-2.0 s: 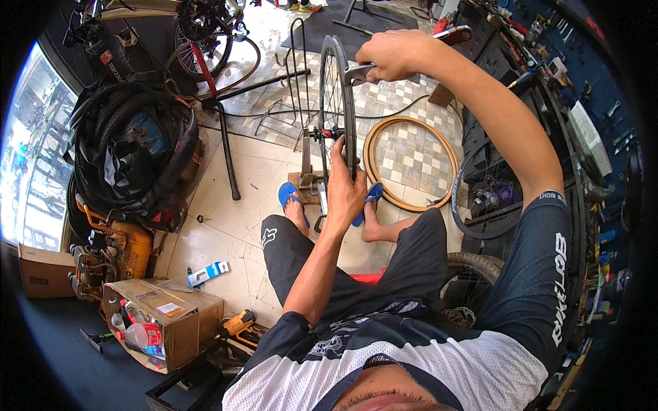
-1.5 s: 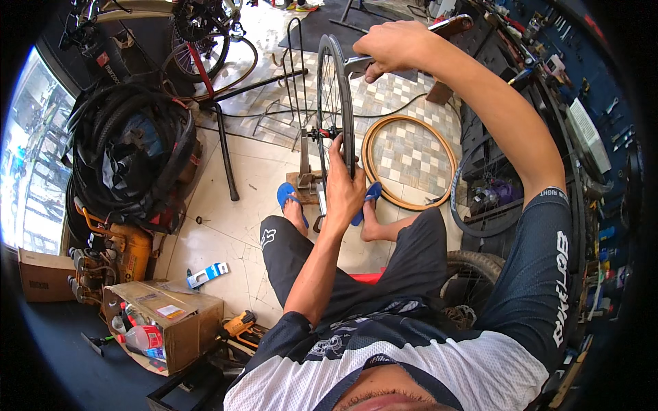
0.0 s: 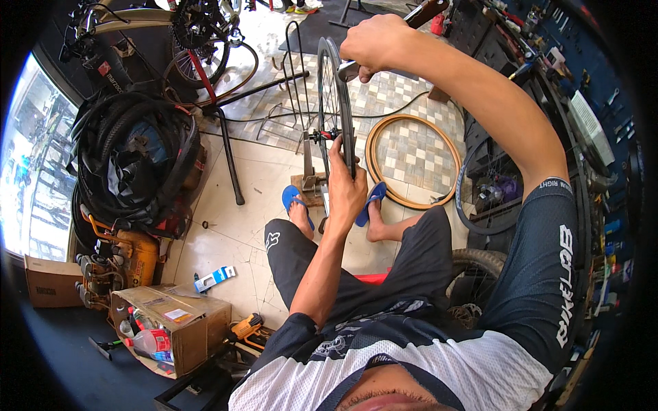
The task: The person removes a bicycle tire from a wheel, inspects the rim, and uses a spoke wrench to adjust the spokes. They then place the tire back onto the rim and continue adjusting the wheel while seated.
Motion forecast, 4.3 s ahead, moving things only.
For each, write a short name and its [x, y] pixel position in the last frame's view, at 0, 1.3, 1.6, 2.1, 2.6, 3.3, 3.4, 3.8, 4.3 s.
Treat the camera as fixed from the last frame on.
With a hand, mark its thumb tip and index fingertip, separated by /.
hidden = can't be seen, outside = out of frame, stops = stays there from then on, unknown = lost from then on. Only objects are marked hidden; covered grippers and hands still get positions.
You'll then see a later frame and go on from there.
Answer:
right hand: [370, 81]/[365, 61] [371, 76]/[369, 68] [372, 75]/[371, 65] [369, 71]/[369, 60] [387, 57]/[377, 53] [374, 70]/[366, 59] [372, 72]/[365, 58] [370, 73]/[366, 59] [371, 72]/[370, 62]

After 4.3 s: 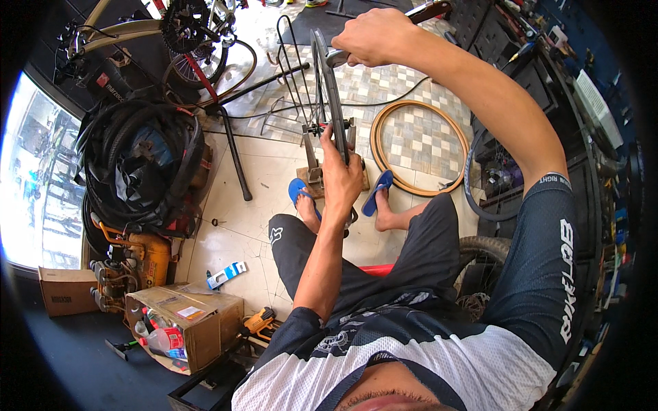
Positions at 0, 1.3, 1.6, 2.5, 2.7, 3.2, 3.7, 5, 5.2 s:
large adjustable wrench: [388, 32] [381, 30] [374, 28] [374, 19] [370, 20] [364, 20] [359, 20] [360, 22] [352, 14]
left hand: [350, 155]/[330, 126] [350, 154]/[331, 127] [350, 154]/[331, 127] [347, 136]/[326, 111] [347, 137]/[327, 112] [349, 139]/[327, 114] [350, 143]/[329, 117] stops
right hand: [360, 61]/[358, 50] [358, 65]/[354, 51] [355, 60]/[349, 48] [356, 49]/[345, 36] [357, 52]/[346, 39] [354, 54]/[347, 40] [354, 56]/[351, 42] [351, 57]/[350, 43] [340, 35]/[338, 25]

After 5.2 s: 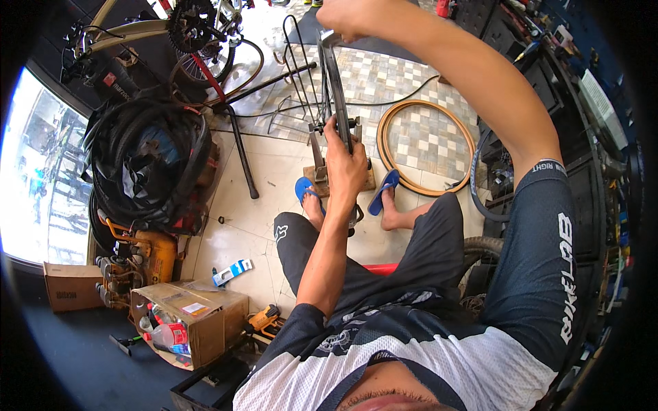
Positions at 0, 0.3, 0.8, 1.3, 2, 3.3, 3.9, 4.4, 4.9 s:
large adjustable wrench: [357, 12] [401, 5] [426, 11] [446, 40] [459, 177] [418, 30] [399, 33] [390, 30] [370, 28]
left hand: [353, 141]/[334, 118] [350, 126]/[329, 104] [347, 115]/[327, 95] [354, 115]/[325, 96] [358, 209]/[343, 194] [363, 209]/[346, 191] stops
right hand: [345, 33]/[343, 24] [379, 24]/[380, 11] [396, 34]/[397, 21] [407, 55]/[406, 42] [433, 173]/[436, 164] [381, 44]/[379, 34] [368, 60]/[366, 48] [366, 59]/[364, 49] [362, 63]/[360, 50]

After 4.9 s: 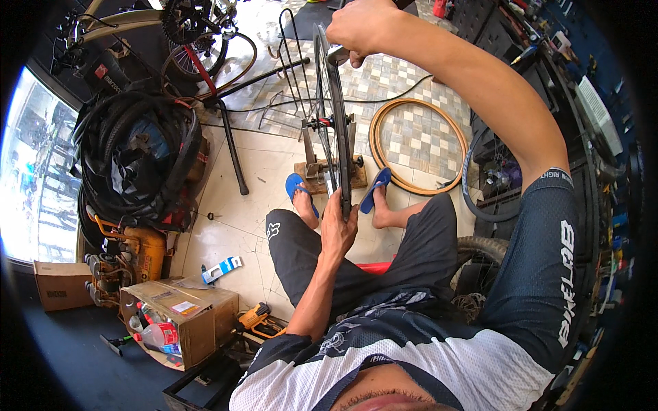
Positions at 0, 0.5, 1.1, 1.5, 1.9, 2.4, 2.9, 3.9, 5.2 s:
large adjustable wrench: [370, 25] [365, 21] [366, 22] [372, 24] [362, 14] [460, 105] [448, 195] [445, 202] [446, 201]
left hand: [356, 208]/[340, 190] [355, 208]/[340, 190] [356, 208]/[339, 189] [354, 207]/[338, 190] [355, 207]/[338, 186] [352, 173]/[335, 156] [320, 173]/[319, 162] [334, 202]/[336, 212] [321, 163]/[326, 161]
right hand: [361, 59]/[358, 46] [357, 54]/[352, 44] [353, 55]/[355, 46] [358, 55]/[356, 45] [346, 37]/[346, 30] [430, 109]/[432, 101] [429, 189]/[433, 182] stops

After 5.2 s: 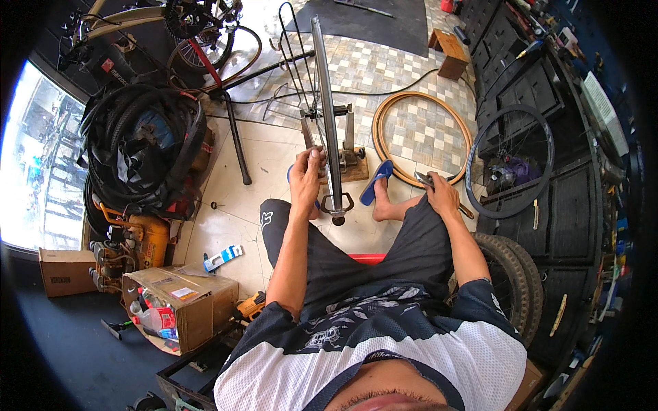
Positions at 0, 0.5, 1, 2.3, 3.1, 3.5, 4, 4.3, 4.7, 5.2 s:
left hand: [315, 151]/[321, 150] [332, 180]/[335, 190] [326, 163]/[330, 171] [329, 175]/[331, 178] [319, 156]/[319, 151] [328, 188]/[327, 186] [328, 169]/[330, 169] [320, 150]/[321, 143] [324, 178]/[323, 176] [328, 173]/[329, 171]

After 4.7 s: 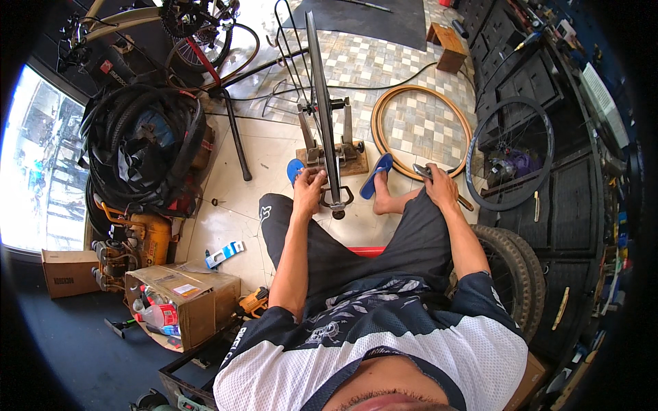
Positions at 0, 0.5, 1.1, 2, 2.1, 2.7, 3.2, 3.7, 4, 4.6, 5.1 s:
large adjustable wrench: [444, 187] [444, 188] [443, 187] [443, 187] [444, 188] [443, 188] [444, 188] [443, 187] [455, 185] [603, 221] [605, 272]
left hand: [323, 171]/[322, 170] [327, 166]/[327, 164] [314, 144]/[315, 141] [326, 162]/[330, 163] [326, 158]/[330, 159] [318, 149]/[319, 148] [323, 169]/[323, 167] [321, 166]/[323, 166] [330, 151]/[318, 139] [323, 122]/[306, 111] [289, 96]/[284, 94]
right hand: [428, 179]/[430, 164] [428, 179]/[430, 165] [427, 179]/[429, 165] [427, 179]/[430, 165] [427, 179]/[429, 165] [427, 179]/[430, 165] [427, 179]/[430, 165] [427, 178]/[430, 165] [443, 173]/[446, 162] [601, 201]/[608, 201] [606, 260]/[616, 258]

